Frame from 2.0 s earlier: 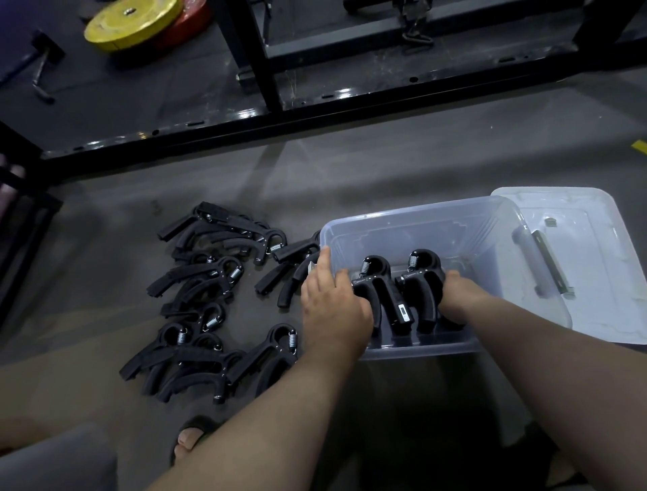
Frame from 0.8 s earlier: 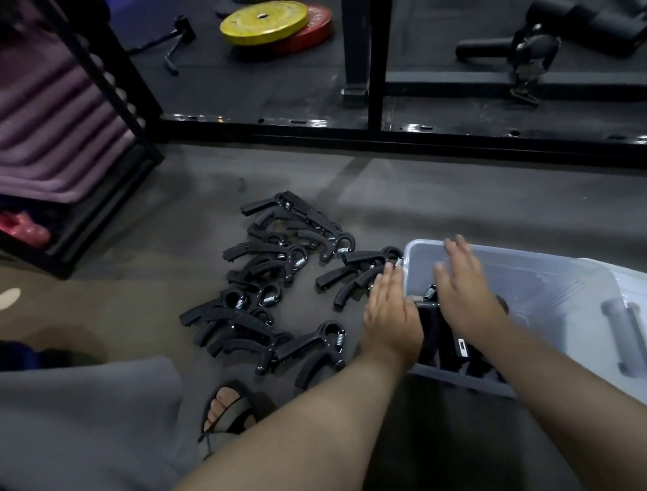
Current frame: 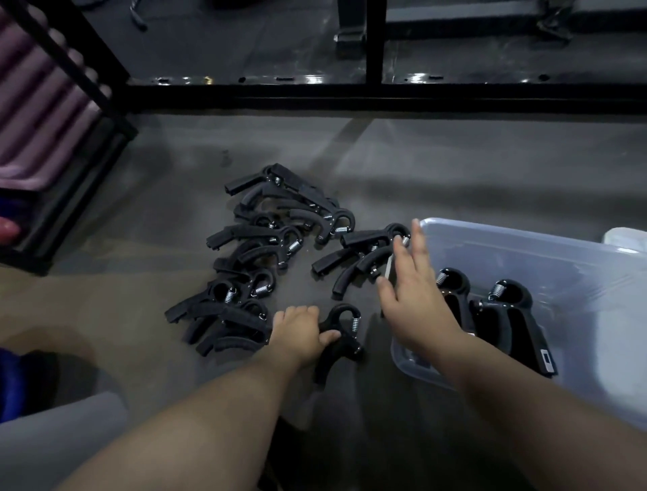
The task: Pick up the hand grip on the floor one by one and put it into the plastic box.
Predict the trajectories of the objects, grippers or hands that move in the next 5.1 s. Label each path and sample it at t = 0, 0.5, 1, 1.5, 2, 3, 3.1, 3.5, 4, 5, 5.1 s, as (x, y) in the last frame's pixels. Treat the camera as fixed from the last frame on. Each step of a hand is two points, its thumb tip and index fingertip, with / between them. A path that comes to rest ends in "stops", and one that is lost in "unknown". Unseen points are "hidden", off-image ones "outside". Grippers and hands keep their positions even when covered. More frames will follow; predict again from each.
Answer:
black hand grip: (332, 336) (333, 240) (568, 283) (494, 277) (495, 311) (452, 305) (451, 304) (449, 304) (448, 303) (463, 301) (463, 301)
left hand: (338, 330)/(315, 323) (336, 233)/(318, 237) (517, 275)/(548, 281) (449, 296)/(470, 271) (407, 292)/(407, 251) (408, 303)/(404, 252) (408, 303)/(404, 252) (410, 304)/(404, 252) (413, 304)/(405, 252) (348, 312)/(338, 277) (313, 319)/(307, 290)
right hand: (380, 276)/(397, 235) (400, 278)/(403, 247) (543, 249)/(476, 259) (491, 281)/(473, 281) (525, 321)/(523, 323) (469, 334)/(479, 309) (462, 335)/(483, 306) (461, 336)/(477, 311) (461, 329)/(475, 313) (390, 265)/(407, 230) (382, 272)/(403, 237)

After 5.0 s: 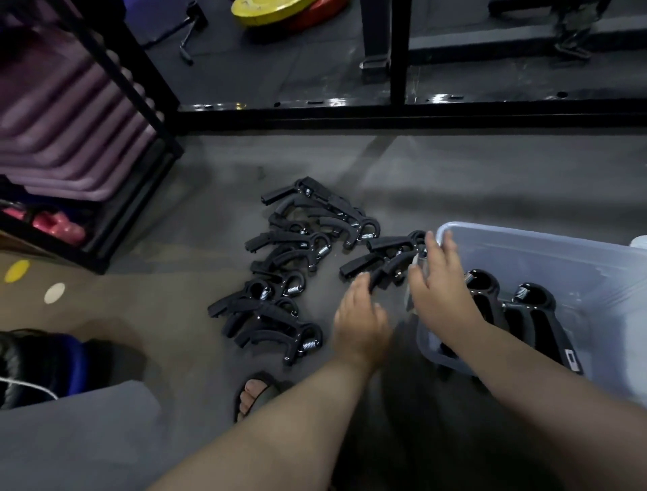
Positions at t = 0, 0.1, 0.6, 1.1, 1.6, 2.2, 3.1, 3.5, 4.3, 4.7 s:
black hand grip: (267, 312) (267, 312) (267, 312) (267, 312) (357, 284) (386, 235) (432, 259) (417, 262) (388, 321) (389, 329)
left hand: (375, 306)/(366, 275) (343, 313)/(336, 288) (307, 325)/(306, 316) (285, 331)/(287, 314) (354, 277)/(341, 278) (391, 241)/(381, 227) (413, 278)/(406, 258) (428, 290)/(412, 273) (382, 326)/(379, 333) (383, 278)/(367, 269)
right hand: (414, 263)/(430, 232) (407, 269)/(426, 239) (408, 277)/(418, 246) (408, 278)/(418, 247) (409, 277)/(419, 246) (419, 295)/(423, 259) (450, 252)/(444, 256) (432, 260)/(436, 259) (411, 271)/(415, 241) (411, 271)/(411, 242)

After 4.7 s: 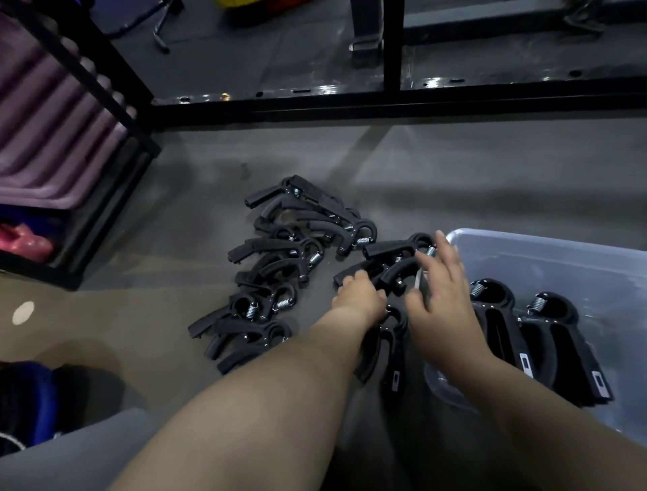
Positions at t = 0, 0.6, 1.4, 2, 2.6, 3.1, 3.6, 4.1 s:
black hand grip: (398, 254) (399, 261) (580, 233) (586, 333) (496, 315) (492, 314) (501, 316) (501, 316)
black hand grip: (368, 269) (368, 269) (368, 269) (368, 269) (368, 269) (368, 269) (368, 269) (381, 275)
left hand: (382, 290)/(365, 279) (388, 282)/(376, 275) (438, 220)/(467, 274) (461, 310)/(455, 286) (454, 335)/(444, 278) (461, 335)/(445, 278) (366, 316)/(355, 304) (387, 288)/(359, 252)
right hand: (415, 288)/(415, 254) (411, 286)/(412, 251) (521, 253)/(493, 258) (590, 343)/(592, 345) (516, 341)/(531, 323) (517, 334)/(530, 313) (418, 300)/(433, 252) (413, 305)/(434, 250)

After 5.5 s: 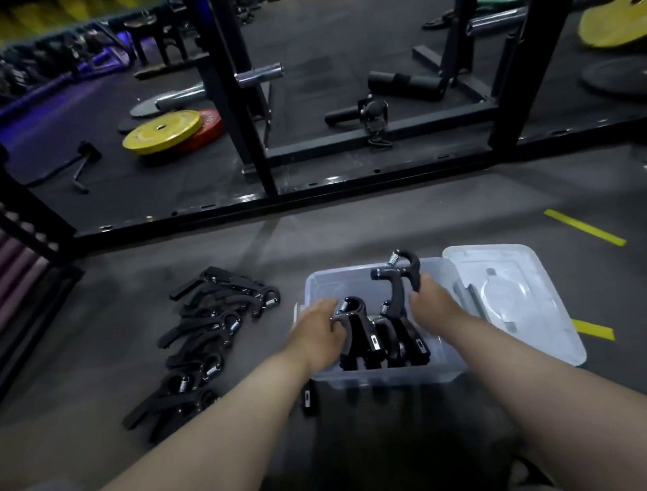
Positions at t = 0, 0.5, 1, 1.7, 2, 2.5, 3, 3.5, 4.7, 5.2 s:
black hand grip: (308, 397) (308, 397) (308, 397) (308, 397) (308, 397) (293, 372) (264, 334) (344, 283) (393, 322) (393, 323)
black hand grip: (402, 282) (392, 316) (392, 322) (395, 319) (395, 319) (395, 319) (395, 319) (395, 319) hidden hidden
left hand: (336, 321)/(337, 297) (320, 329)/(313, 295) (322, 336)/(316, 306) (294, 324)/(285, 311) (272, 389)/(264, 384) (295, 387)/(285, 386) (256, 348)/(257, 355) (330, 308)/(341, 291) (327, 347)/(323, 315) (328, 348)/(324, 318)
right hand: (417, 296)/(411, 290) (402, 325)/(404, 322) (411, 332)/(406, 321) (309, 315)/(310, 294) (294, 337)/(291, 307) (296, 339)/(291, 312) (293, 329)/(290, 309) (349, 284)/(348, 287) (406, 317)/(410, 322) (412, 328)/(410, 320)

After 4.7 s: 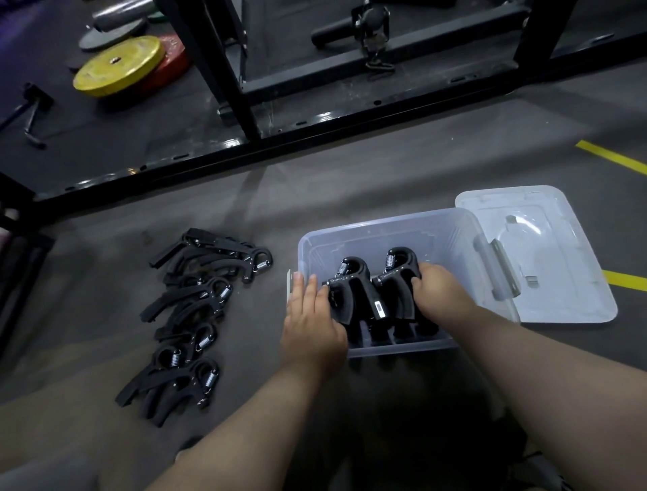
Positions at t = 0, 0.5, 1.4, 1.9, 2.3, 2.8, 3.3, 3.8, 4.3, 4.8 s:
black hand grip: (191, 386) (191, 386) (191, 386) (191, 386) (191, 386) (191, 386) (191, 386) (191, 386) (200, 391) (249, 355)
left hand: (327, 320)/(321, 282) (327, 321)/(322, 286) (329, 326)/(324, 291) (327, 323)/(323, 291) (328, 327)/(325, 291) (318, 313)/(307, 288) (218, 392)/(214, 385) (229, 363)/(208, 356) (220, 386)/(202, 365) (239, 349)/(239, 348)
right hand: (416, 278)/(420, 283) (422, 291)/(420, 281) (420, 293)/(413, 283) (418, 292)/(412, 284) (407, 262)/(415, 248) (318, 272)/(311, 243) (283, 284)/(285, 255) (286, 290)/(282, 266) stops

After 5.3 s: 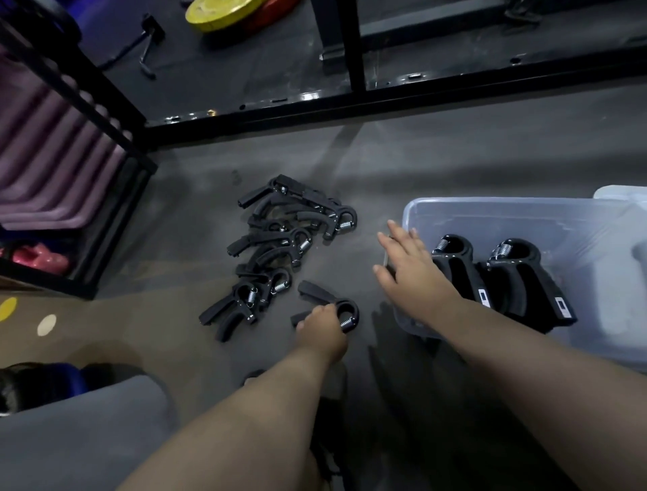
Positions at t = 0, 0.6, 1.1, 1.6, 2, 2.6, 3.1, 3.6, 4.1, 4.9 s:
black hand grip: (330, 309) (338, 318) (336, 277) (375, 246) (404, 268) (452, 263) (427, 276) (427, 272) (435, 269) (428, 269)
left hand: (336, 330)/(335, 314) (331, 325)/(327, 315) (326, 277)/(339, 289) (353, 245)/(372, 261) (385, 262)/(400, 276) (425, 286)/(435, 270) (417, 296)/(422, 261) (444, 281)/(431, 289) (462, 292)/(438, 308) (437, 287)/(420, 300)
right hand: (376, 265)/(380, 231) (372, 277)/(377, 241) (384, 268)/(386, 238) (400, 228)/(386, 244) (413, 255)/(424, 280) (463, 256)/(466, 269) (433, 262)/(434, 272) (437, 260)/(431, 267) (444, 258)/(443, 266) (432, 288)/(431, 278)

